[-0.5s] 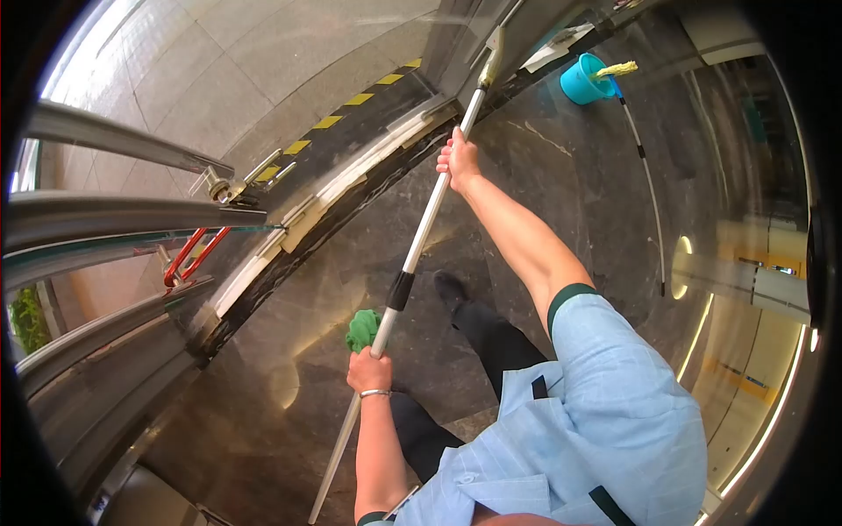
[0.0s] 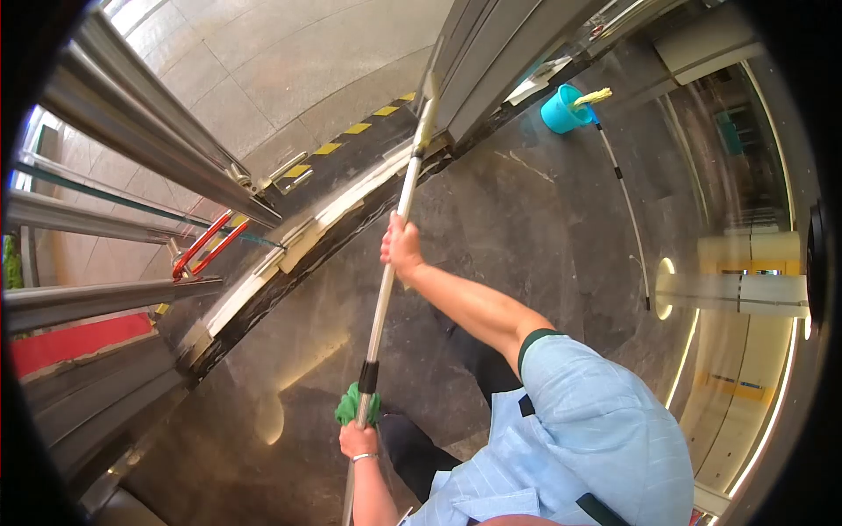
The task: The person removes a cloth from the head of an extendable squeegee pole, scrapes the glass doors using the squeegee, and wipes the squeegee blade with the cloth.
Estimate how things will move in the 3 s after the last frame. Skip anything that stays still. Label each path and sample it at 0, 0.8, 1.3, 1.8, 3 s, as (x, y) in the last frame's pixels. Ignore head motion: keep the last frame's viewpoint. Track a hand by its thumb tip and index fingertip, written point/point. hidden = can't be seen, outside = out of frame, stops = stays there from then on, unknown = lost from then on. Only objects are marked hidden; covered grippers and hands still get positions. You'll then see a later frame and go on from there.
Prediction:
long silver squeegee pole: (383, 305) (345, 364) (392, 353) (408, 279) (331, 371)
green cloth: (353, 406) (365, 470) (353, 429) (375, 327) (344, 445)
left hand: (365, 423)/(361, 426) (378, 481)/(376, 484) (367, 440)/(367, 448) (388, 344)/(382, 345) (351, 455)/(350, 457)
right hand: (394, 210)/(392, 230) (318, 326)/(326, 338) (401, 270)/(403, 281) (424, 208)/(426, 214) (308, 362)/(315, 362)

